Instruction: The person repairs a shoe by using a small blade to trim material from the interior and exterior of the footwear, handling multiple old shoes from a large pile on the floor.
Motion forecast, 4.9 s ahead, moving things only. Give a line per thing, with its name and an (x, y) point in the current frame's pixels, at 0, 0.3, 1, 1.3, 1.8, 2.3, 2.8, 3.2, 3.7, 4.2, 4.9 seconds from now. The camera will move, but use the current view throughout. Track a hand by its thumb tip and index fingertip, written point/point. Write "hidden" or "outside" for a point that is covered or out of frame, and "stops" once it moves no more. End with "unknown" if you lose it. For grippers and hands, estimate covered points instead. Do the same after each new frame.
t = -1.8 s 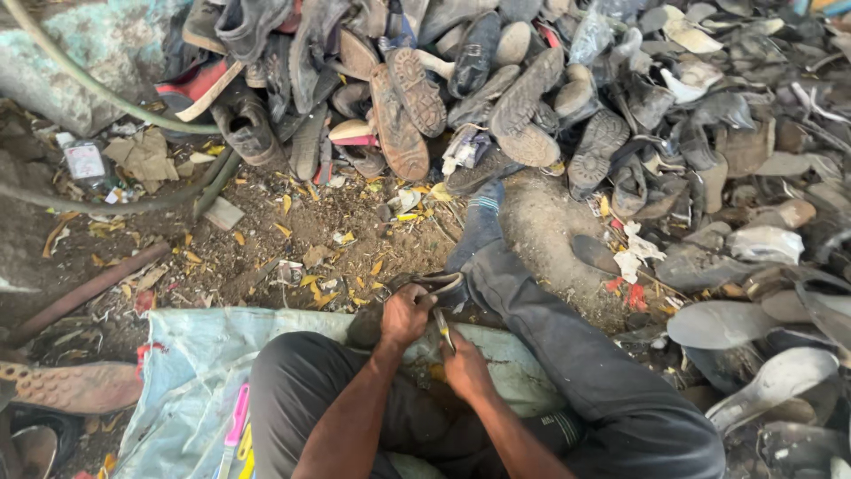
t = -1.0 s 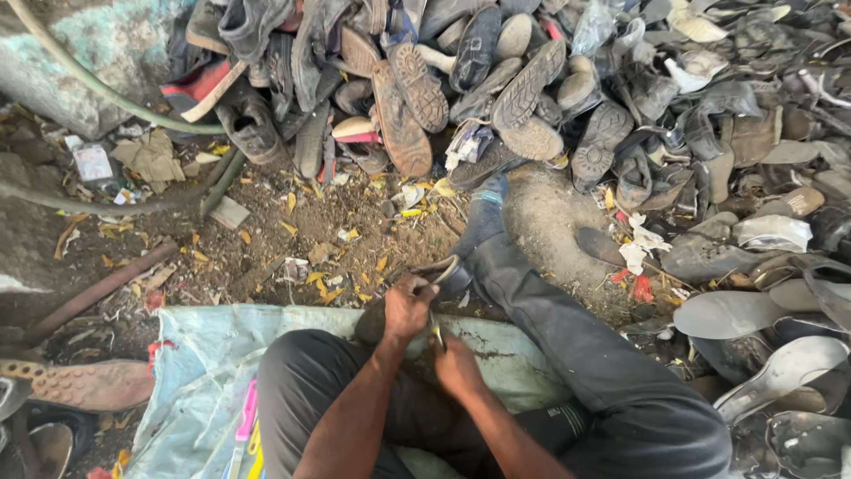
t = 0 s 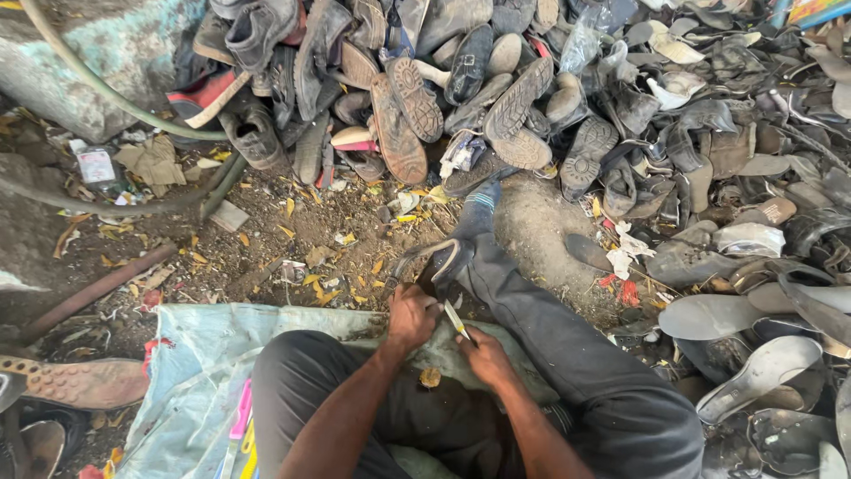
small knife with yellow and black handle: (457, 323) (455, 329) (440, 377) (444, 372) (431, 381) (443, 356) (426, 285) (430, 300) (433, 324) (464, 341) (445, 351)
dark worn shoe (upper with insole): (432, 269) (430, 273) (434, 285) (434, 284) (426, 291) (394, 276) (386, 271) (389, 275) (398, 281) (373, 305) (364, 339)
brown shoe sole: hidden hidden hidden hidden hidden (436, 303) (426, 319) (430, 325) (441, 307) (433, 314) (433, 314)
left hand: (439, 309)/(435, 309) (439, 309)/(435, 309) (442, 308)/(439, 311) (443, 307)/(441, 308) (428, 301)/(432, 301) (420, 305)/(416, 302) (398, 317)/(397, 310) (399, 324)/(398, 316) (400, 332)/(396, 326) (392, 347)/(385, 342) (394, 366)/(384, 372)
right hand: (458, 337)/(457, 329) (454, 342)/(452, 338) (439, 393)/(441, 390) (436, 385)/(439, 381) (419, 394)/(431, 382) (434, 373)/(443, 355) (450, 314)/(436, 284) (455, 341)/(442, 305) (455, 351)/(443, 331) (473, 363)/(462, 345) (462, 370)/(449, 348)

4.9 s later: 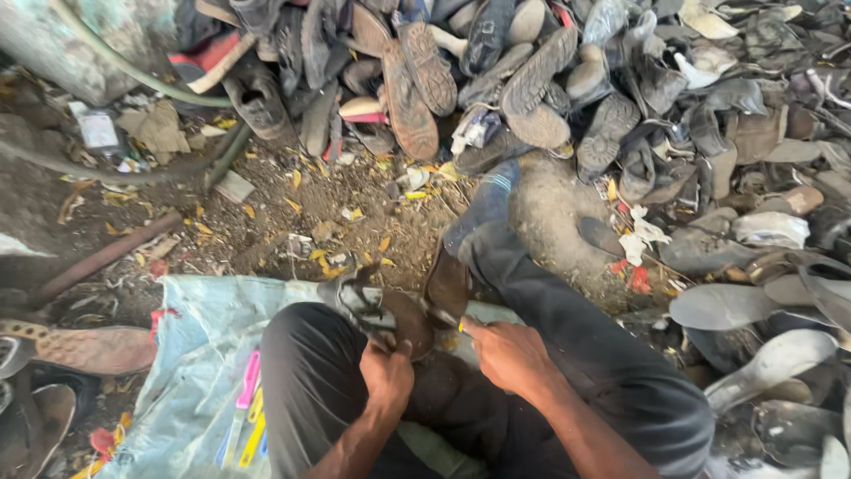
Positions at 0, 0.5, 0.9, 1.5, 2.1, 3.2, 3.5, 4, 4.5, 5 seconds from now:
small knife with yellow and black handle: (459, 325) (502, 371) (474, 327) (474, 304) (462, 311) (484, 300) (476, 299) (476, 302) (455, 303) (447, 326)
dark worn shoe (upper with insole): (379, 310) (377, 344) (361, 248) (416, 235) (416, 228) outside stops
brown shoe sole: (447, 283) (447, 283) (447, 283) (447, 283) (447, 283) (437, 280) (430, 280) (170, 288) hidden hidden
tan-soled brown sandal: (410, 106) (410, 106) (410, 106) (410, 106) (410, 106) (410, 106) (410, 106) (410, 106) (410, 106) (405, 88)
left hand: (406, 337)/(396, 342) (400, 369)/(390, 370) (399, 281)/(381, 267) (421, 284)/(408, 262) (427, 281)/(414, 270) (428, 288)/(408, 275) (416, 283)/(411, 291) (201, 357)/(201, 334) (357, 202)/(357, 221) (402, 64)/(368, 47)
right hand: (476, 343)/(463, 321) (519, 375)/(498, 352) (487, 345)/(484, 328) (479, 322)/(480, 302) (468, 328)/(468, 307) (485, 319)/(488, 305) (479, 318)/(483, 306) (482, 326)/(486, 306) (467, 326)/(471, 308) (464, 328)/(471, 320)

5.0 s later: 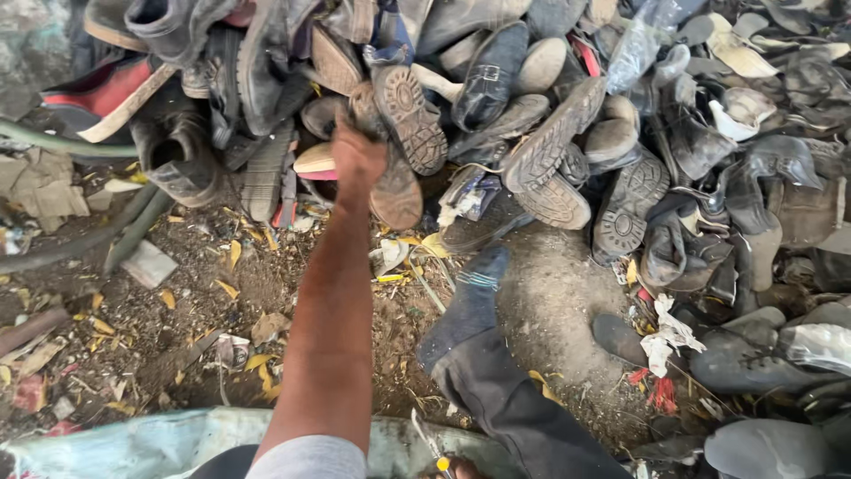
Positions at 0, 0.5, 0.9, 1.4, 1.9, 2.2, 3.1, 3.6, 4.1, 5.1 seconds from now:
small knife with yellow and black handle: (436, 455) (483, 415) (489, 451) (472, 456) (470, 438) (467, 433) (470, 433) (469, 444) (457, 436) (463, 443)
tan-soled brown sandal: (387, 173) (400, 404) (378, 443) (388, 469) (386, 450) (385, 447) (384, 443) (385, 449) (384, 441) (386, 441)
left hand: (384, 142)/(343, 122) (376, 413)/(385, 396) (422, 442)/(397, 383) (432, 437)/(423, 398) (421, 411)/(417, 384) (411, 406)/(417, 383) (423, 410)/(432, 392) (431, 417)/(433, 400) (423, 401)/(424, 393) (419, 393)/(417, 367)
right hand: (457, 459)/(466, 445) (475, 454)/(480, 453) outside/(490, 472) outside/(477, 475) (474, 462)/(481, 439) (470, 453)/(477, 428) (478, 461)/(483, 437) (474, 463)/(477, 439) (466, 474)/(467, 456) (469, 477)/(474, 446)

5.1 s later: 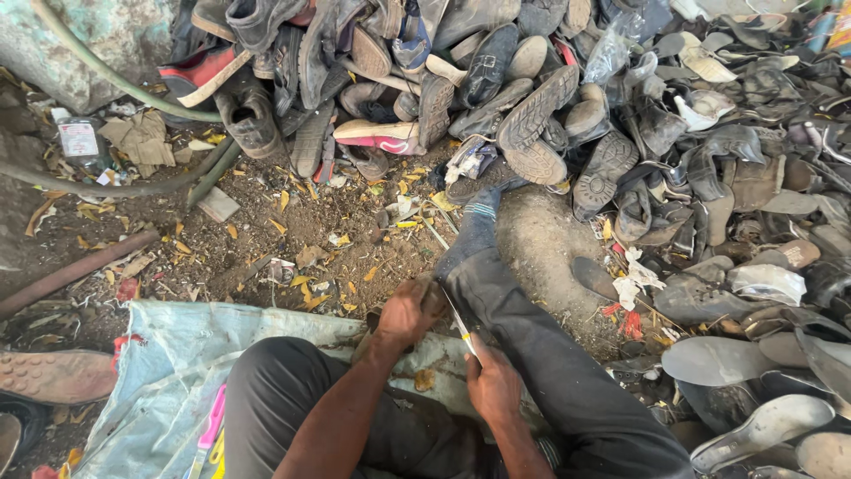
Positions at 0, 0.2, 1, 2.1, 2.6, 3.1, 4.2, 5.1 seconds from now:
small knife with yellow and black handle: (464, 333) (462, 335) (450, 326) (440, 355) (438, 367) (429, 371) (427, 294) (409, 315)
left hand: (429, 298)/(427, 279) (420, 287)/(415, 284) (407, 283)/(408, 292) (387, 254)/(381, 267) (386, 259)/(383, 275) (388, 261)/(385, 275) (385, 253)/(384, 265) (368, 251)/(373, 257)
right hand: (468, 357)/(473, 336) (465, 355)/(469, 332) (456, 340)/(458, 324) (445, 366)/(445, 350) (444, 379)/(442, 364) (435, 386)/(434, 374) (432, 314)/(433, 306) (415, 327)/(415, 317)

